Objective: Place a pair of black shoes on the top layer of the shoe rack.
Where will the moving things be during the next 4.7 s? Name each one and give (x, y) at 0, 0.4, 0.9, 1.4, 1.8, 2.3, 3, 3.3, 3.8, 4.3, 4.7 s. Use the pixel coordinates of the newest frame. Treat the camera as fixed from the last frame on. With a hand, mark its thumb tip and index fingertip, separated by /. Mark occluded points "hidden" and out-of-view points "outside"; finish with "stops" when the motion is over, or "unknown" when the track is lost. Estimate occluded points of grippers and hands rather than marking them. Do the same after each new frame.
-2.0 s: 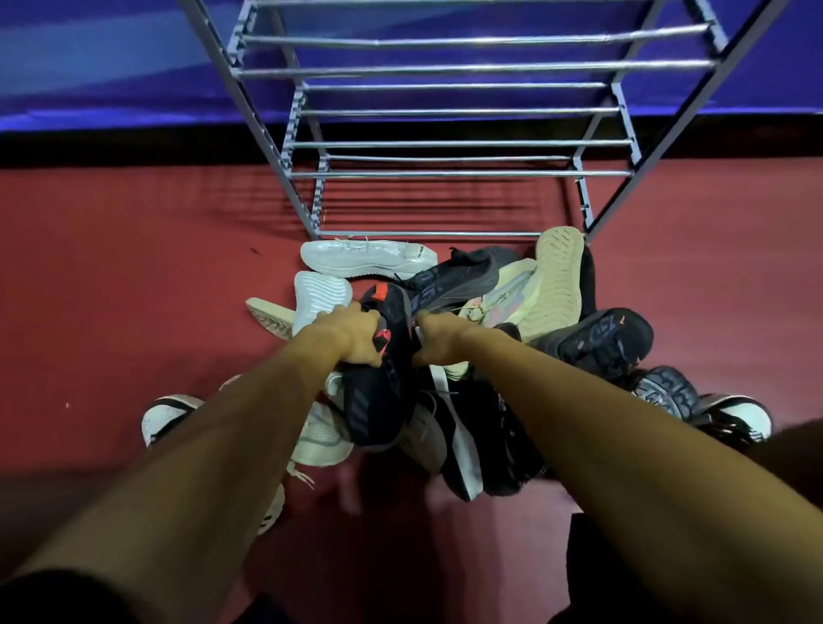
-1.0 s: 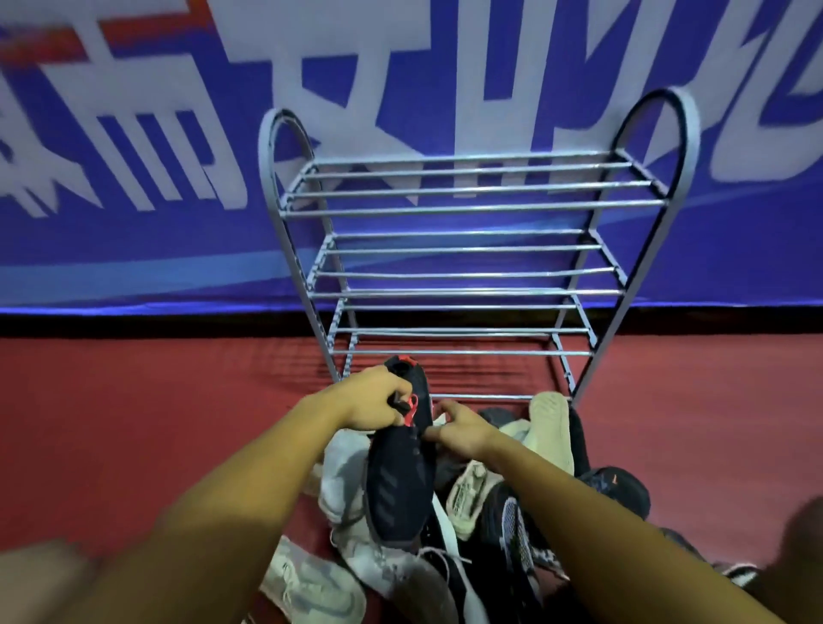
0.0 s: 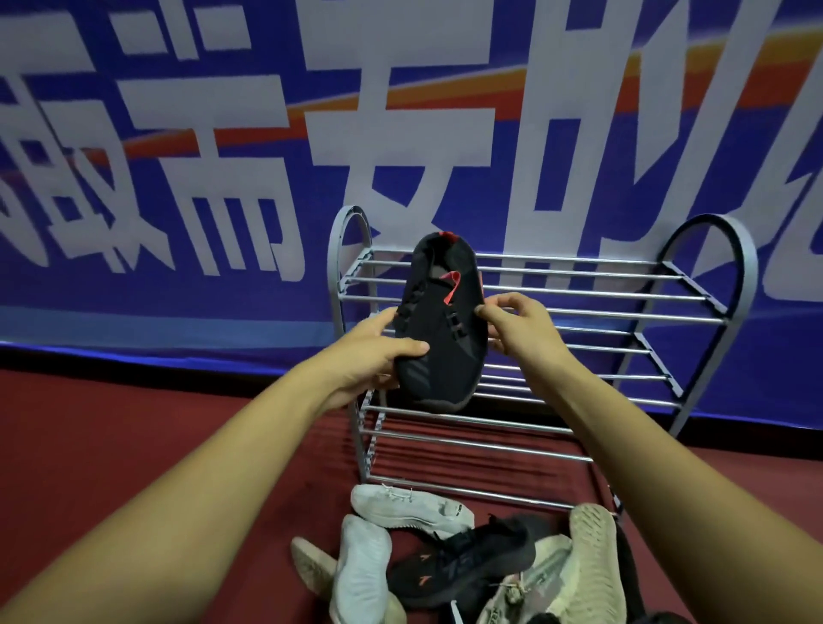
black shoe with red tabs: (441, 322) (405, 287) (390, 272) (380, 269) (378, 270) (375, 277) stops
left hand: (427, 348)/(431, 318) (396, 301)/(378, 290) (372, 299)/(368, 280) (373, 291)/(370, 280) (370, 294)/(368, 285) (398, 355)/(387, 345) (476, 581)/(470, 568) (490, 601)/(483, 584) outside/(487, 619) outside/(489, 622) outside
right hand: (477, 308)/(476, 308) (428, 300)/(432, 292) (400, 294)/(412, 278) (384, 286)/(404, 273) (384, 291)/(392, 277) (464, 366)/(463, 355) (603, 587)/(601, 580) outside/(614, 612) outside outside outside

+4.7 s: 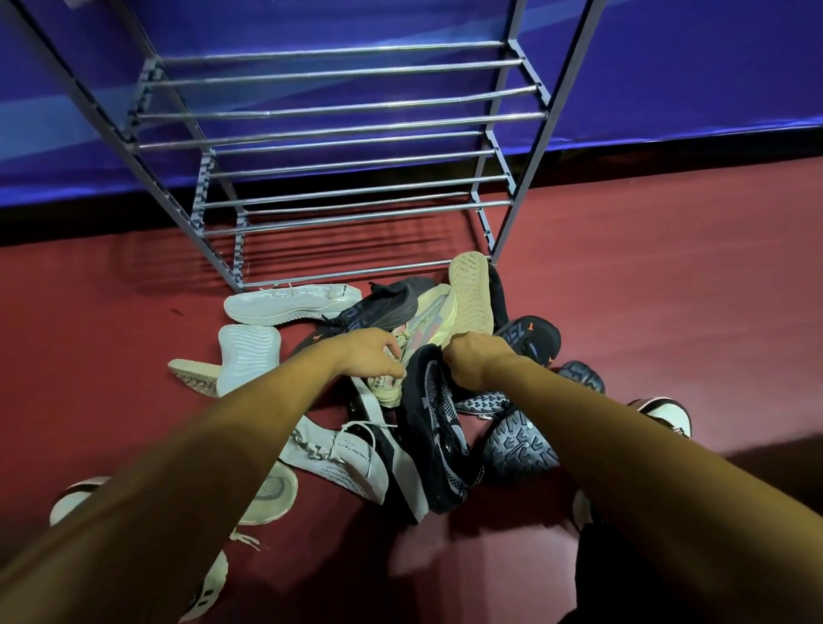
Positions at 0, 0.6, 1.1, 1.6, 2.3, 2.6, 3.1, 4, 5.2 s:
black shoe with red tabs: (498, 296) (498, 296) (498, 296) (498, 296) (497, 293) (470, 327) (438, 269) (326, 97) outside
left hand: (405, 372)/(401, 358) (444, 367)/(440, 354) (478, 378)/(476, 355) (481, 369)/(481, 354) (466, 359)/(464, 333) (453, 342)/(454, 302) (406, 274)/(413, 236) (326, 25)/(308, 17) (276, 11)/(298, 53)
right hand: (454, 362)/(456, 361) (515, 382)/(510, 383) (515, 368)/(512, 359) (497, 369)/(493, 355) (496, 333)/(490, 326) (474, 308)/(474, 291) (414, 226)/(417, 218) (329, 99)/(371, 69) outside

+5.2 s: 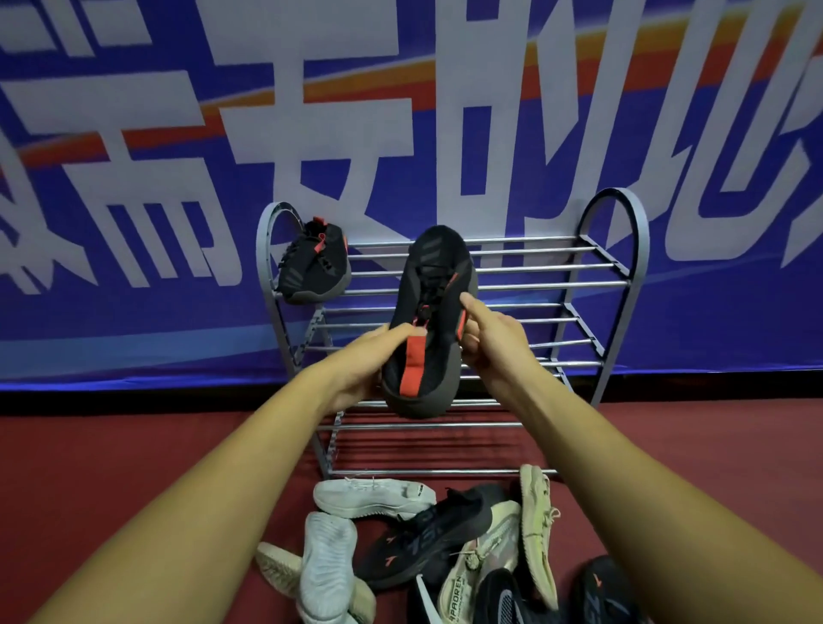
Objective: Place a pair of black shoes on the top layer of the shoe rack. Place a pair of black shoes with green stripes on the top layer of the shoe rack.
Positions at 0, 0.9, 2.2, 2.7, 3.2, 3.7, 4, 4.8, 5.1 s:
black shoe with red tabs: (430, 322) (386, 276) (373, 265) stops
black shoe with green stripes: (423, 602) (423, 602) (423, 602) (423, 602) (423, 602) outside outside (457, 506) (465, 430)
left hand: (424, 332)/(431, 348) (374, 279)/(382, 288) (429, 414)/(407, 389) (445, 561)/(430, 552) outside/(441, 607) outside/(438, 616) outside/(445, 616) (438, 437)/(458, 399) (466, 437)/(441, 357)
right hand: (460, 298)/(481, 325) (400, 292)/(406, 283) (432, 406)/(447, 400) (459, 566)/(475, 566) (437, 593)/(459, 612) outside/(458, 623) outside (458, 461)/(466, 465) (484, 388)/(481, 400)

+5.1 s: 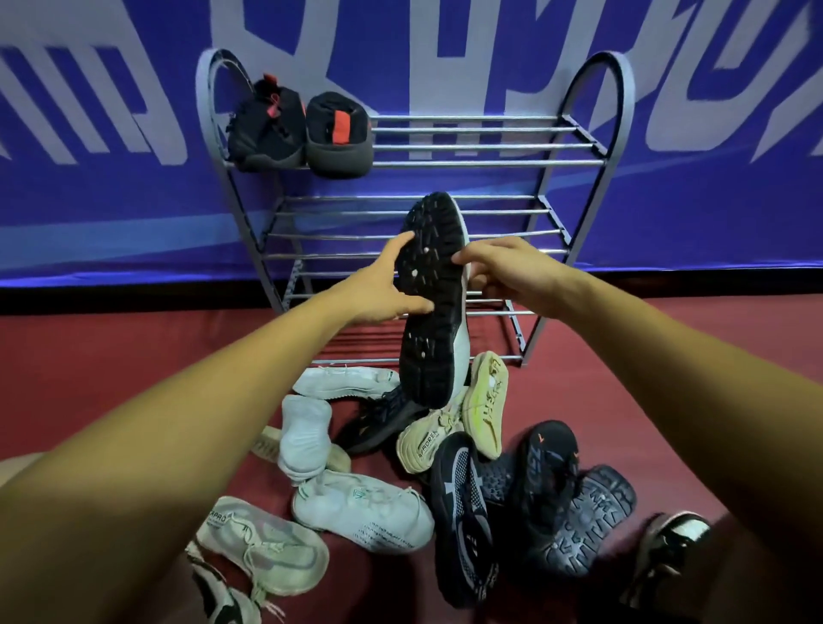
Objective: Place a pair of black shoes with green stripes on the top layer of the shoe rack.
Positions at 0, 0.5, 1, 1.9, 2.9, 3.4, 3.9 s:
black shoe with green stripes: (433, 300) (437, 242) (445, 201) (416, 158) (411, 138) stops
left hand: (435, 306)/(412, 233) (464, 274)/(419, 199) (448, 218)/(425, 201) (392, 153)/(396, 167) (402, 180)/(382, 152) (411, 219)/(386, 181) (455, 323)/(452, 305)
right hand: (454, 260)/(451, 274) (461, 201)/(448, 220) (453, 230)/(458, 246) (451, 162)/(443, 180) (426, 166)/(439, 170) (457, 229)/(463, 215) (518, 297)/(519, 288)

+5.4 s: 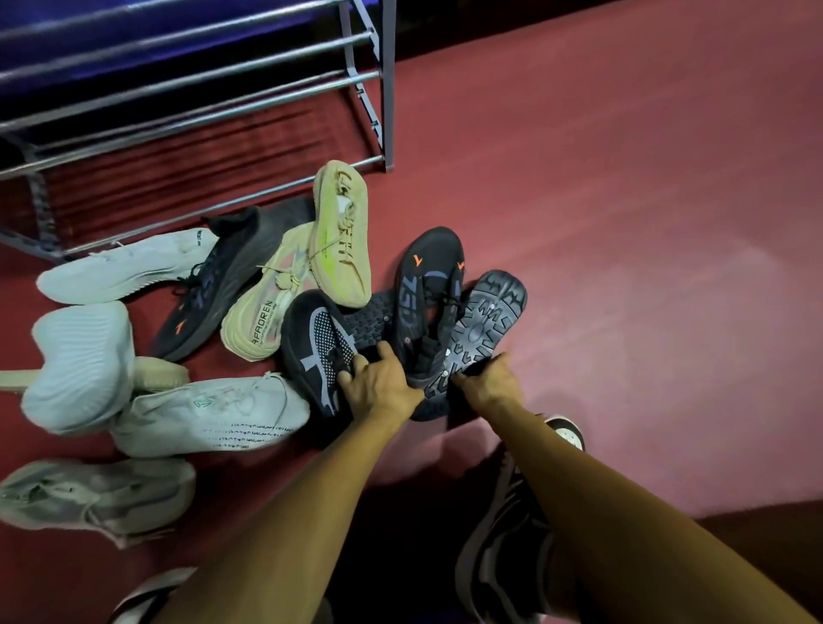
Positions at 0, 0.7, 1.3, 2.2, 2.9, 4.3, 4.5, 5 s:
black shoe with green stripes: (473, 337) (451, 345) (239, 287) (46, 149) outside outside outside hidden
left hand: (422, 385)/(382, 349) (426, 359)/(393, 332) (199, 150)/(190, 230) outside outside unknown
right hand: (456, 373)/(489, 368) (457, 340)/(474, 330) (299, 188)/(323, 234) outside outside unknown

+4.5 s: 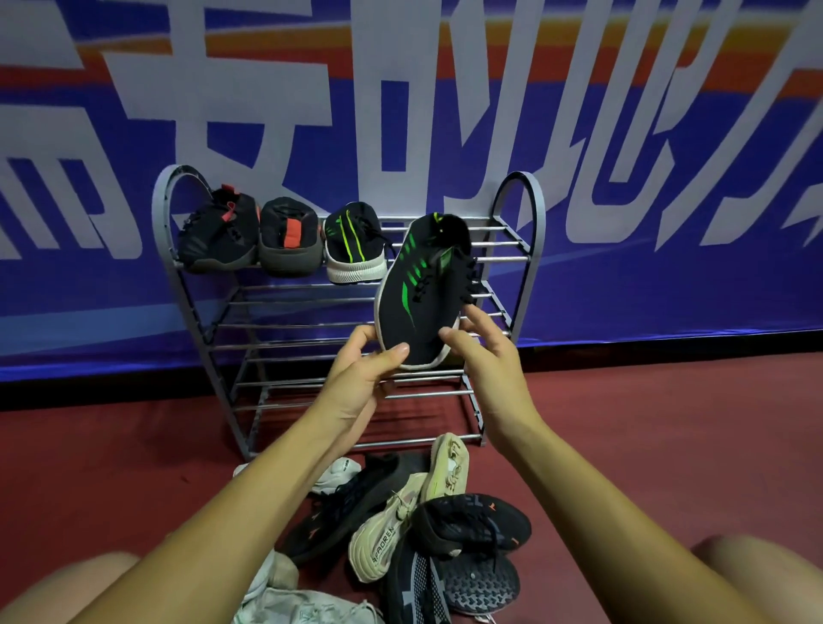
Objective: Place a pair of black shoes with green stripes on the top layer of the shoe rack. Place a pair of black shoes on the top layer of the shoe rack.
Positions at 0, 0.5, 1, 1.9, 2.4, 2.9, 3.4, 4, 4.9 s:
black shoe with green stripes: (426, 291) (429, 270) (428, 262) (424, 242) stops
black shoe with orange logo: (472, 524) (472, 524) (472, 524) (472, 524) (472, 524) (472, 524) (472, 524) (470, 511) (453, 438)
left hand: (409, 350)/(402, 337) (422, 312)/(427, 317) (431, 300)/(396, 290) (432, 287)/(427, 255) (416, 304)/(398, 271) (412, 430)/(406, 398) (418, 487)/(417, 463) (424, 519)/(428, 491) (438, 433)/(409, 370)
right hand: (440, 329)/(452, 303) (444, 332)/(449, 285) (447, 299)/(464, 283) (444, 274)/(454, 261) (440, 290)/(449, 284) (434, 417)/(440, 420) (445, 483)/(458, 475) (452, 506)/(450, 499) (454, 393)/(459, 396)

